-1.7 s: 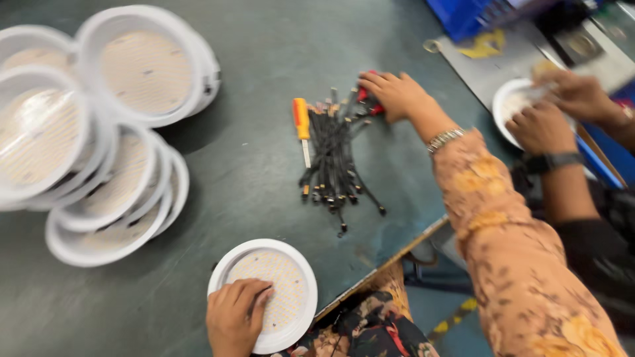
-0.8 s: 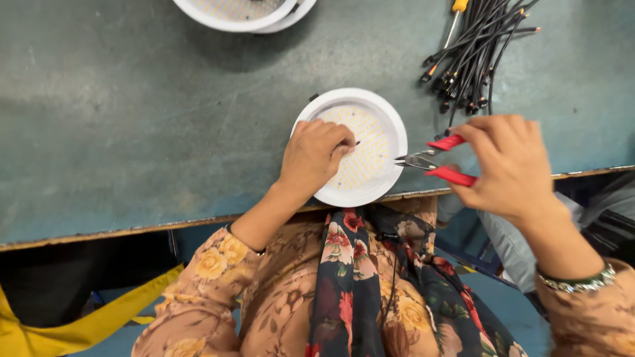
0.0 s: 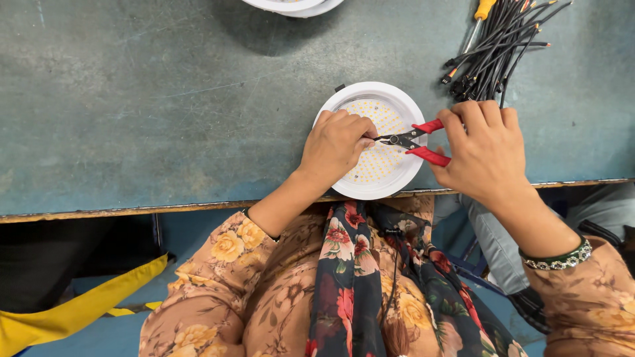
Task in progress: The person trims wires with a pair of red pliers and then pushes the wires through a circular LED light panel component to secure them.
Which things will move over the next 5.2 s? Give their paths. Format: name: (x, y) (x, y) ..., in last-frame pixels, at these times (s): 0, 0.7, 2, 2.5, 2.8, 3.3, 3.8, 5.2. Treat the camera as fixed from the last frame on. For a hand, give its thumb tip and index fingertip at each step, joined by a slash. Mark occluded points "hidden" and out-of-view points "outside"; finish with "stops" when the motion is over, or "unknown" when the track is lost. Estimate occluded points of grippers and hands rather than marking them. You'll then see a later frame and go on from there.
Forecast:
left hand: (372, 143)/(371, 137) (371, 142)/(370, 135) (369, 147)/(373, 137) (374, 146)/(378, 135) (372, 145)/(375, 135) (376, 138)/(381, 128) (376, 137)/(382, 127) (373, 141)/(377, 131)
right hand: (431, 156)/(443, 116) (437, 154)/(443, 114) (437, 154)/(441, 115) (435, 149)/(440, 118) (449, 158)/(453, 115) (438, 146)/(449, 108) (440, 146)/(448, 109) (440, 151)/(447, 112)

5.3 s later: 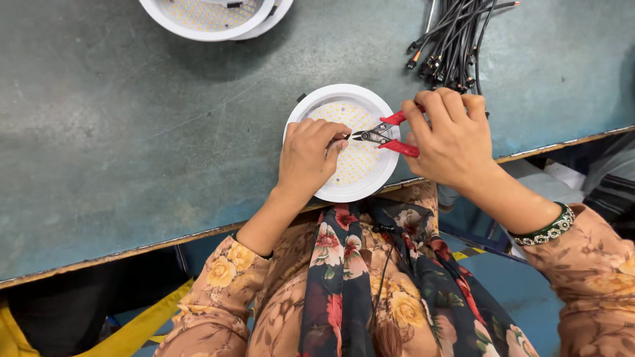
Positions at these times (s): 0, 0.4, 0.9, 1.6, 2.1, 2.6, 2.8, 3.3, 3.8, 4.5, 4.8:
right hand: (409, 140)/(409, 104) (407, 143)/(406, 104) (401, 134)/(397, 102) (405, 125)/(407, 105) (409, 126)/(411, 108) (412, 124)/(404, 103) (408, 126)/(408, 107) (407, 133)/(405, 107) (411, 126)/(406, 106) stops

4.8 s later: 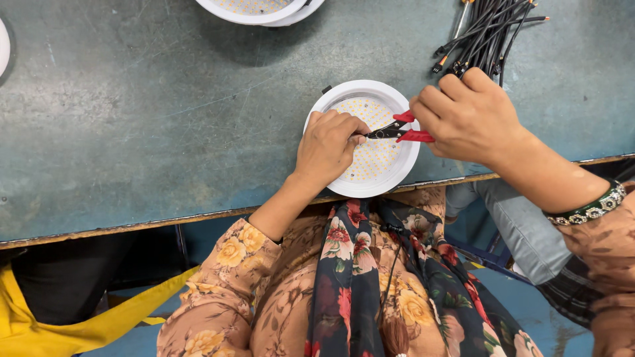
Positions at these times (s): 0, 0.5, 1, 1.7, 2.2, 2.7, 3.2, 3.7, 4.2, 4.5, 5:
red-handled pliers: (401, 128) (442, 123) (540, 113) (542, 127) stops
left hand: (363, 138)/(364, 134) (363, 141)/(362, 133) (365, 135)/(363, 128) (365, 138)/(356, 123) (366, 140)/(357, 126) (368, 152)/(366, 146) (370, 145)/(360, 137) stops
right hand: (432, 125)/(424, 104) (453, 138)/(466, 108) (518, 131)/(564, 114) (379, 146)/(377, 139) (377, 147)/(377, 137) (381, 146)/(381, 137) (377, 145)/(376, 138) (377, 143)/(376, 134) (376, 146)/(377, 137) (382, 147)/(377, 139) (385, 146)/(384, 141)

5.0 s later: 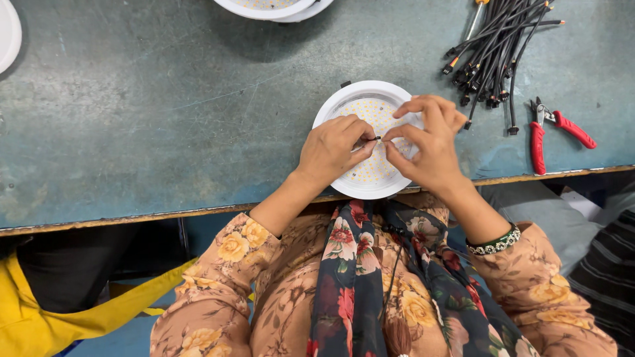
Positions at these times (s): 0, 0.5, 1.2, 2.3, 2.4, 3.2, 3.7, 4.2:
right hand: (390, 145)/(390, 140) (385, 144)/(384, 136) (381, 138)/(380, 131) (389, 154)/(392, 145) (385, 153)/(386, 141) stops

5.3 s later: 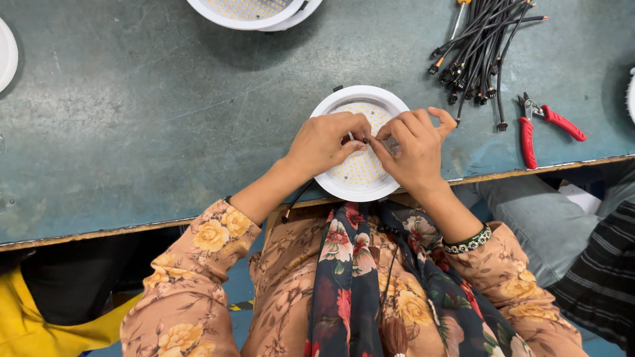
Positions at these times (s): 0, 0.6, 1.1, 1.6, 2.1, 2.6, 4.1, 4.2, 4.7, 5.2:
round white LED light panel: (362, 143) (361, 142) (359, 143) (360, 142) (377, 145) (384, 135) (365, 135) stops
black wire with connector: (365, 141) (366, 141) (373, 139) (370, 143) (381, 146) (391, 135) (369, 136) stops
left hand: (365, 148)/(362, 134) (365, 147)/(359, 136) (366, 148)/(363, 140) (366, 148)/(361, 138) (342, 143)/(326, 141) (341, 139)/(330, 142) (329, 128)/(325, 141) stops
right hand: (373, 136)/(384, 139) (375, 144)/(374, 138) (374, 147)/(378, 141) (376, 148)/(380, 145) (392, 146)/(398, 143) (408, 132)/(414, 130) (385, 135)/(385, 132) (384, 135)/(384, 130) (382, 134)/(387, 133) (379, 135)/(381, 132)

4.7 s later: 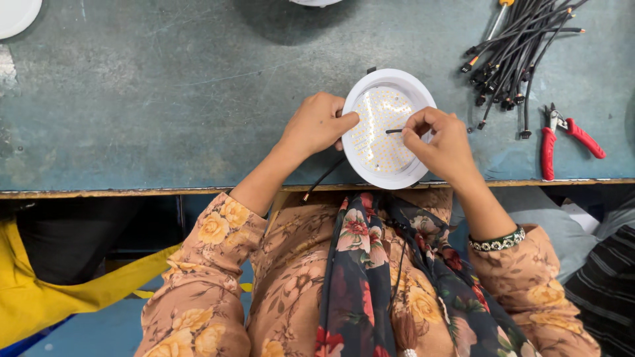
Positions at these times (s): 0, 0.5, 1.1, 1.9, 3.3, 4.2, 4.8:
round white LED light panel: (389, 129) (388, 129) (396, 127) (428, 101) (388, 102) (404, 88) (389, 96)
black wire with connector: (393, 131) (393, 130) (400, 127) (432, 103) (396, 102) (406, 92) (394, 97)
left hand: (356, 117)/(350, 129) (353, 117)/(349, 130) (355, 124)/(349, 137) (369, 143)/(357, 140) (348, 150)/(339, 131) (373, 105)/(369, 102) (354, 126)/(353, 109)
right hand: (408, 132)/(413, 131) (405, 132)/(407, 129) (417, 124)/(422, 126) (445, 97)/(451, 96) (410, 100)/(415, 96) (420, 89)/(421, 89) (423, 136)/(430, 123)

